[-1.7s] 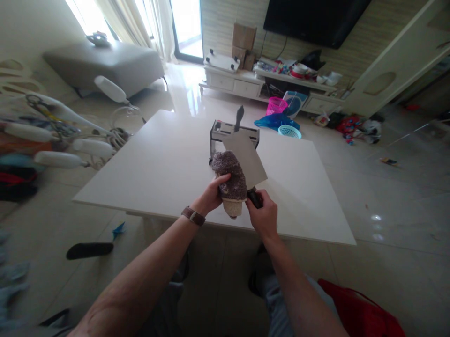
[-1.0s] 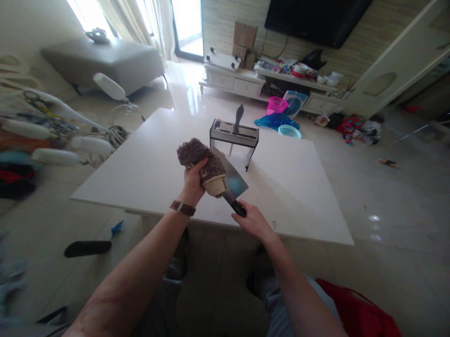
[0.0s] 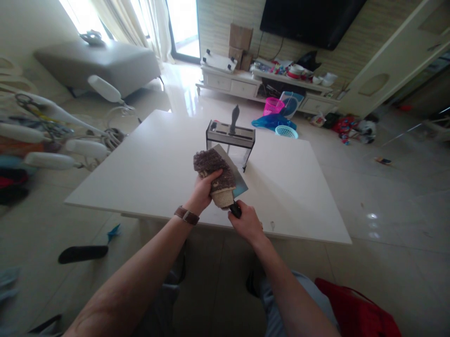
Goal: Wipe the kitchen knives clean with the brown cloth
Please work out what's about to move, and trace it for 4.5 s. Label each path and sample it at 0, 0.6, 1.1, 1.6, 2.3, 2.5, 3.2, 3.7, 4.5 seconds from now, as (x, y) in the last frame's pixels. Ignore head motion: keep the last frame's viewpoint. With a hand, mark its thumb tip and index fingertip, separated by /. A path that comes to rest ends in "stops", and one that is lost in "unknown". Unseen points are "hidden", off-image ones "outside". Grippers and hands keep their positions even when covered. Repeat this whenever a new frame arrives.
fuzzy brown cloth: (217, 174) (225, 181) (224, 180) (231, 189) (229, 187) (230, 187) (224, 183) (220, 179) (229, 189)
cleaver with black handle: (231, 177) (235, 171) (238, 169) (237, 167) (233, 168) stops
left hand: (224, 171)/(218, 166) (234, 180)/(229, 171) (231, 178)/(226, 170) (242, 192)/(234, 179) (239, 187)/(233, 177) (242, 189)/(233, 177) (234, 189)/(228, 173) (230, 179)/(222, 168) (240, 191)/(232, 179)
right hand: (231, 213)/(232, 214) (231, 208)/(230, 201) (233, 205)/(232, 204) (238, 211)/(233, 203) (236, 208)/(233, 202) (236, 209)/(232, 201) (236, 205)/(236, 206) (234, 206)/(234, 208) (235, 210)/(231, 203)

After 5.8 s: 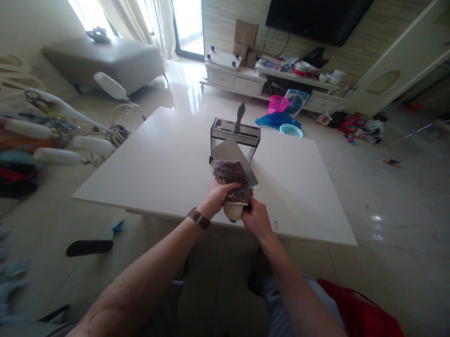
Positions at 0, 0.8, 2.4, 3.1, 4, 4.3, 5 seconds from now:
fuzzy brown cloth: (233, 185) (217, 171) (189, 161) (186, 158) (187, 160) (204, 163) (187, 161)
cleaver with black handle: (238, 168) (235, 173) (227, 179) (227, 176) (226, 177) (231, 172) (226, 177)
left hand: (243, 184)/(234, 174) (226, 169)/(220, 162) (197, 154)/(197, 155) (193, 151)/(193, 150) (193, 154)/(192, 153) (209, 158)/(207, 156) (192, 154)/(191, 154)
right hand: (240, 207)/(237, 204) (231, 208)/(233, 210) (234, 213)/(235, 215) (233, 212)/(235, 214) (231, 213)/(235, 215) (230, 208)/(234, 211) (231, 212)/(233, 215)

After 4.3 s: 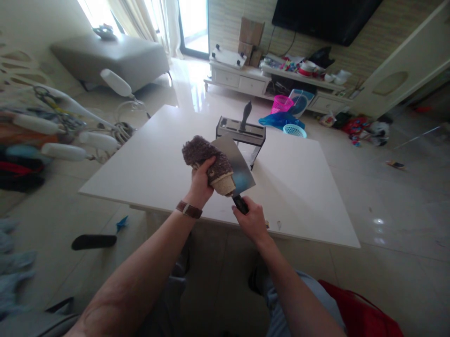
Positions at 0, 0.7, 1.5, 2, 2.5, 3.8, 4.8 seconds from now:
fuzzy brown cloth: (210, 162) (193, 159) (221, 169) (208, 163) (223, 172) (240, 187) (236, 180)
cleaver with black handle: (236, 171) (231, 176) (239, 172) (233, 175) (240, 171) (245, 167) (245, 171)
left hand: (215, 157)/(212, 155) (198, 152)/(196, 152) (229, 167)/(223, 163) (214, 159)/(210, 158) (232, 169)/(225, 163) (252, 188)/(243, 178) (243, 177)/(239, 169)
right hand: (234, 207)/(237, 210) (235, 211)/(237, 214) (236, 206)/(238, 209) (234, 210)/(237, 214) (239, 206)/(241, 209) (248, 208)/(242, 201) (244, 207)/(244, 205)

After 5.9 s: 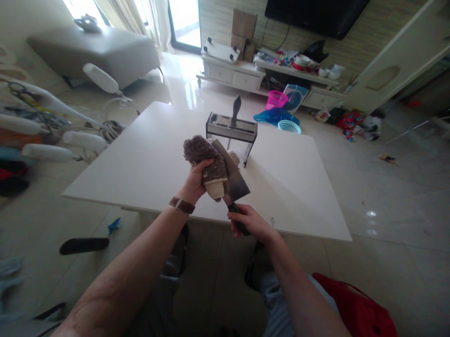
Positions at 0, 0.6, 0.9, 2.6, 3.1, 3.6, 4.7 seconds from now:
fuzzy brown cloth: hidden (172, 153) (175, 155) (187, 164) (183, 163) (178, 163) (198, 155)
cleaver with black handle: (232, 181) (249, 183) (253, 187) (258, 191) stops
honing steel with black handle: (235, 112) (235, 112) (235, 112) (235, 112) (235, 114) (245, 72) (216, 180)
right hand: (226, 216)/(231, 219) (257, 206)/(257, 205) (265, 207)/(266, 203) (252, 172)/(257, 170) (230, 109)/(240, 106) (264, 14)/(272, 22) (216, 187)/(216, 189)

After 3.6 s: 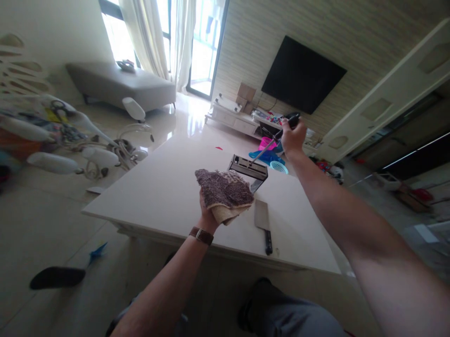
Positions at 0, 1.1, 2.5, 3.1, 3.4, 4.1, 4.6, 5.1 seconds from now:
fuzzy brown cloth: (224, 193) (229, 187) (245, 200) (243, 199) (243, 196) (242, 197) (224, 190) (212, 184)
honing steel with black handle: (272, 141) (244, 208) (247, 196) (246, 195) (247, 197) (247, 199) (244, 209) (240, 205)
left hand: (206, 181)/(224, 172) (224, 178)/(228, 178) (249, 196)/(244, 193) (248, 195)/(243, 191) (247, 193)/(240, 188) (247, 194)/(241, 190) (229, 187)/(224, 183) (212, 175)/(218, 176)
right hand: (285, 118)/(288, 121) (241, 214)/(240, 217) (254, 215)/(251, 215) (253, 213)/(251, 214) (254, 213)/(251, 214) (252, 216)/(251, 217) (250, 221)/(249, 222) (247, 218)/(249, 218)

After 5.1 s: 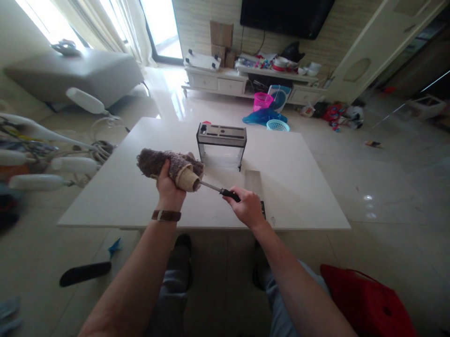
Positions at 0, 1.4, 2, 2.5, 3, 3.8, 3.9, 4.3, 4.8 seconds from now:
fuzzy brown cloth: (171, 168) hidden (201, 175) (210, 174) (165, 168) (208, 177) (195, 172) (166, 168) (221, 183)
honing steel with black handle: (209, 185) (213, 187) (219, 174) (216, 172) (210, 179) (209, 176) (216, 184) (210, 185) (220, 171)
right hand: (223, 197)/(227, 196) (229, 200)/(234, 203) (233, 194)/(238, 198) (232, 192)/(234, 196) (234, 197)/(236, 200) (229, 195)/(229, 197) (229, 197)/(230, 200) (229, 199)/(231, 201) (233, 194)/(231, 195)

